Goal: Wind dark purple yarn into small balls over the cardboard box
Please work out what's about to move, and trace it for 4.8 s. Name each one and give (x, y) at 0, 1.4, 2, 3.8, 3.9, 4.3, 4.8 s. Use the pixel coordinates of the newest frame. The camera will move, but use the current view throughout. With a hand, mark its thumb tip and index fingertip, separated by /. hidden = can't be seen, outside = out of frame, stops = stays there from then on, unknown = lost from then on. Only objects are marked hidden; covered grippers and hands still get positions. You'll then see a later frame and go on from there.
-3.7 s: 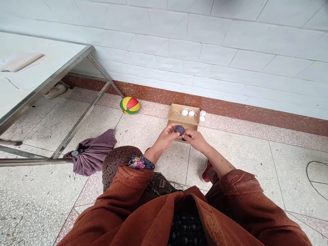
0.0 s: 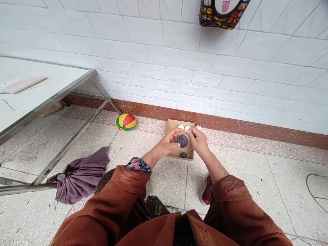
dark purple yarn ball: (182, 141) (181, 132) (186, 140) (183, 143) (186, 145) (180, 133) (185, 145)
left hand: (182, 145)/(184, 132) (182, 136)/(180, 129) (185, 144)/(186, 134) (185, 147)/(185, 138) (186, 149)/(188, 138) (181, 137)/(182, 130) (184, 151)/(187, 133)
right hand: (188, 131)/(188, 136) (182, 143)/(181, 146) (190, 132)/(189, 137) (192, 131)/(190, 136) (193, 130)/(193, 134) (182, 142)/(182, 144) unknown

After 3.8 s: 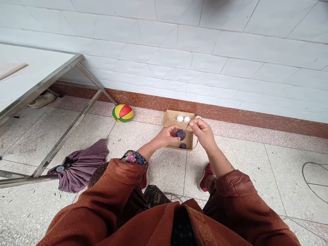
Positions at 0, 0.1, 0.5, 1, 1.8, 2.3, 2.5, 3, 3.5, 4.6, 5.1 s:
dark purple yarn ball: (180, 135) (183, 137) (177, 125) (182, 137) (180, 133) (177, 127) (176, 128) (182, 131) (176, 128) (179, 132) (179, 130)
left hand: (182, 140)/(182, 130) (184, 142)/(185, 129) (179, 129)/(179, 121) (182, 143)/(185, 124) (181, 138)/(182, 124) (179, 131)/(178, 123) (179, 132)/(178, 125) (181, 134)/(185, 124) (179, 132)/(180, 124) (182, 136)/(183, 129) (180, 134)/(183, 125)
right hand: (189, 123)/(188, 127) (191, 121)/(191, 126) (179, 134)/(179, 136) unknown

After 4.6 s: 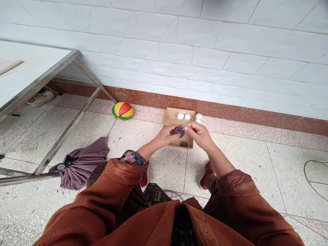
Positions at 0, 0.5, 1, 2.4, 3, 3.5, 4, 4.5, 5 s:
dark purple yarn ball: (179, 131) (179, 129) (179, 131) (182, 131) (177, 129) (178, 128) (181, 134) (176, 125) (181, 131)
left hand: (182, 135)/(184, 128) (180, 133)/(183, 124) (182, 134)/(183, 125) (180, 134)/(185, 125) (180, 136)/(180, 127) (179, 133)/(177, 122) (182, 139)/(181, 129) (178, 130)/(173, 123) (180, 135)/(178, 126)
right hand: (184, 128)/(183, 132) (182, 132)/(180, 134) (183, 130)/(182, 133) (184, 127)/(184, 132) (181, 131)/(181, 135) (181, 131)/(181, 134) (184, 127)/(184, 131) (175, 138)/(175, 141) (184, 128)/(183, 131)

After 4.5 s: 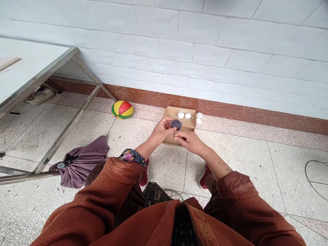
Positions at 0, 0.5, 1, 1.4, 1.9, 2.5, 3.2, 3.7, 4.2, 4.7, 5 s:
dark purple yarn ball: (176, 124) (181, 130) (176, 127) (182, 131) (180, 132) (176, 124) (174, 123) (182, 133) (183, 132) (176, 124) (172, 121)
left hand: (178, 129)/(174, 122) (180, 135)/(178, 126) (178, 132)/(174, 124) (181, 137)/(181, 127) (181, 138)/(179, 129) (178, 130)/(174, 121) (174, 126)/(171, 120) (184, 140)/(182, 130) (184, 133)/(182, 129) (175, 128)/(174, 121) (174, 124)/(170, 120)
right hand: (175, 137)/(175, 140) (184, 127)/(183, 131) (177, 135)/(178, 139) (186, 124)/(187, 129) (182, 129)/(182, 133) (175, 137)/(176, 141) (177, 135)/(177, 139) (185, 124)/(184, 129) (186, 124)/(186, 128) (181, 128)/(181, 131) (177, 134)/(176, 136)

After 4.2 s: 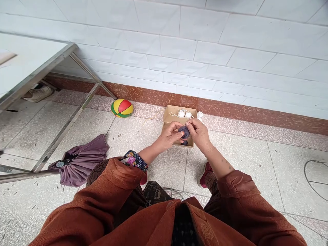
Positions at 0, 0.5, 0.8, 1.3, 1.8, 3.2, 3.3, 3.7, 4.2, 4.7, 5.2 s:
dark purple yarn ball: (183, 132) (177, 124) (173, 121) (184, 133) (175, 127) (176, 125) (174, 125) (184, 138) (176, 125) (180, 129) (177, 128)
left hand: (185, 133)/(183, 128) (176, 127)/(175, 120) (174, 124)/(170, 119) (184, 138)/(183, 128) (179, 132)/(174, 125) (176, 129)/(173, 123) (176, 129)/(172, 123) (184, 143)/(183, 133) (177, 131)/(173, 123) (180, 134)/(179, 124) (181, 133)/(177, 128)
right hand: (187, 123)/(187, 127) (182, 128)/(181, 131) (177, 134)/(177, 136) (186, 124)/(186, 128) (179, 134)/(178, 137) (179, 133)/(177, 136) (176, 137)/(175, 140) (189, 122)/(189, 127) (179, 134)/(179, 138) (184, 128)/(184, 132) (179, 133)/(178, 137)

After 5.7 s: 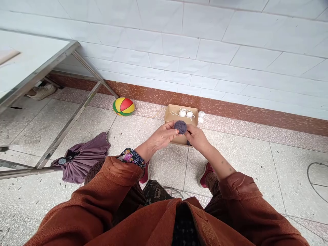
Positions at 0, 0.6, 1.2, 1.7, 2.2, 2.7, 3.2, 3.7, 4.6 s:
dark purple yarn ball: (180, 127) (178, 129) (182, 134) (178, 126) (183, 134) (176, 125) (184, 137) (172, 122) (176, 127)
left hand: (180, 132)/(182, 125) (180, 136)/(181, 125) (183, 137)/(185, 123) (179, 130)/(179, 123) (182, 139)/(182, 125) (177, 129)/(175, 124) (183, 141)/(185, 126) (174, 125)/(171, 120) (178, 131)/(175, 124)
right hand: (183, 130)/(181, 131) (181, 130)/(180, 133) (184, 126)/(183, 130) (181, 132)/(179, 134) (185, 124)/(185, 129) (178, 136)/(176, 138) (184, 125)/(184, 129) (176, 137)/(175, 140) (182, 130)/(181, 134)

